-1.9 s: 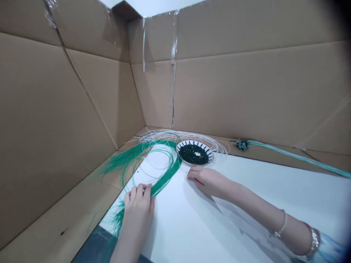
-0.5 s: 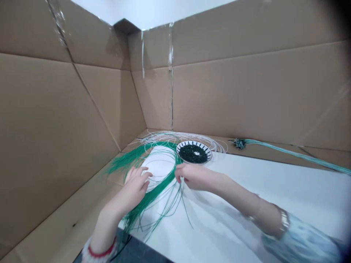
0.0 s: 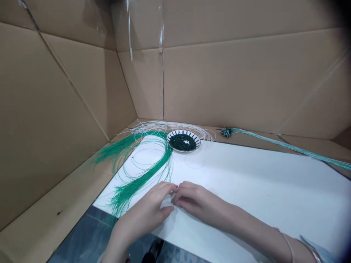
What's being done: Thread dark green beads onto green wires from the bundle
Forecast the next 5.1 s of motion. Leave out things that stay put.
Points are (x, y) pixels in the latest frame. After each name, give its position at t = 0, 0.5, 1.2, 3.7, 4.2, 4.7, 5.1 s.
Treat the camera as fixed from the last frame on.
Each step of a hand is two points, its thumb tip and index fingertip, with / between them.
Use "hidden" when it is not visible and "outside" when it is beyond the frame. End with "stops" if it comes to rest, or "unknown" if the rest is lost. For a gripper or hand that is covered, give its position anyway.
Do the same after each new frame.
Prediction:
single green wire: hidden hidden hidden outside (242, 257) (237, 245) (202, 231)
left hand: (170, 205)/(182, 194) (135, 191)/(154, 186) (165, 186)/(154, 171) (145, 170)/(142, 162) (177, 187)/(184, 189) (167, 185)/(173, 181) (218, 195)/(220, 205)
right hand: (178, 201)/(174, 208) (179, 200)/(167, 200) (138, 162)/(138, 158) (276, 192)/(272, 194) unknown

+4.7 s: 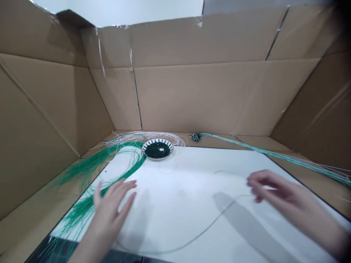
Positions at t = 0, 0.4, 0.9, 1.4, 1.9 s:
single green wire: (193, 240) (157, 232) (194, 190) (187, 211) (178, 240)
left hand: (135, 195)/(141, 190) (173, 196)/(174, 204) (159, 189)/(154, 192) (165, 194)/(165, 193) (169, 195)/(168, 197)
right hand: (250, 180)/(251, 189) (170, 204)/(179, 213) (179, 158)/(179, 154) (182, 185)/(181, 193) (188, 204)/(181, 202)

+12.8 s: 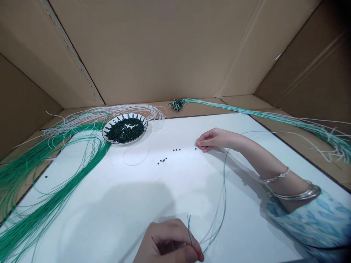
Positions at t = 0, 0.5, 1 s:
dark green bead: (196, 148) (195, 151) (179, 149)
right hand: (195, 143)/(197, 148) (193, 150)/(197, 153) (177, 147)/(179, 148)

